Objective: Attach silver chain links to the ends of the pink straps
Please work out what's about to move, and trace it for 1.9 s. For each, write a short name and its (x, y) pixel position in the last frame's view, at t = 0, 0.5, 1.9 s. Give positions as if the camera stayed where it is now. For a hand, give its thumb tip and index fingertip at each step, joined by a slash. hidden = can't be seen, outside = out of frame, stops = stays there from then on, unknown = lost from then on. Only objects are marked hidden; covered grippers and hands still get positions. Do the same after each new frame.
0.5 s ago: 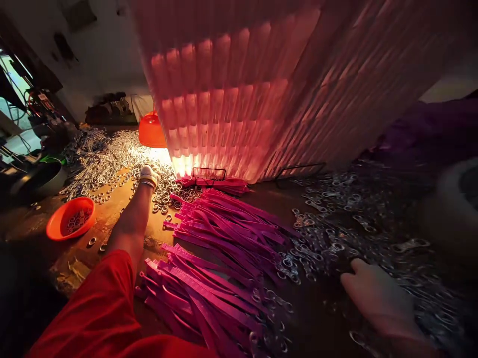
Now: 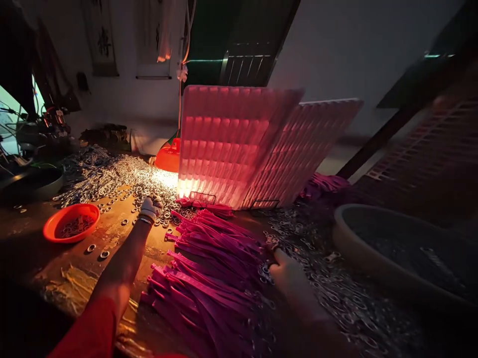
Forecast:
small silver ring link: hidden (181, 225) (235, 293)
silver metal clasp link: (271, 246) (230, 269) (247, 313)
left hand: (154, 187)/(159, 188) (185, 217)/(187, 222) (227, 288)/(223, 292)
right hand: (272, 264)/(260, 253) (226, 272)/(219, 261) (244, 313)/(239, 319)

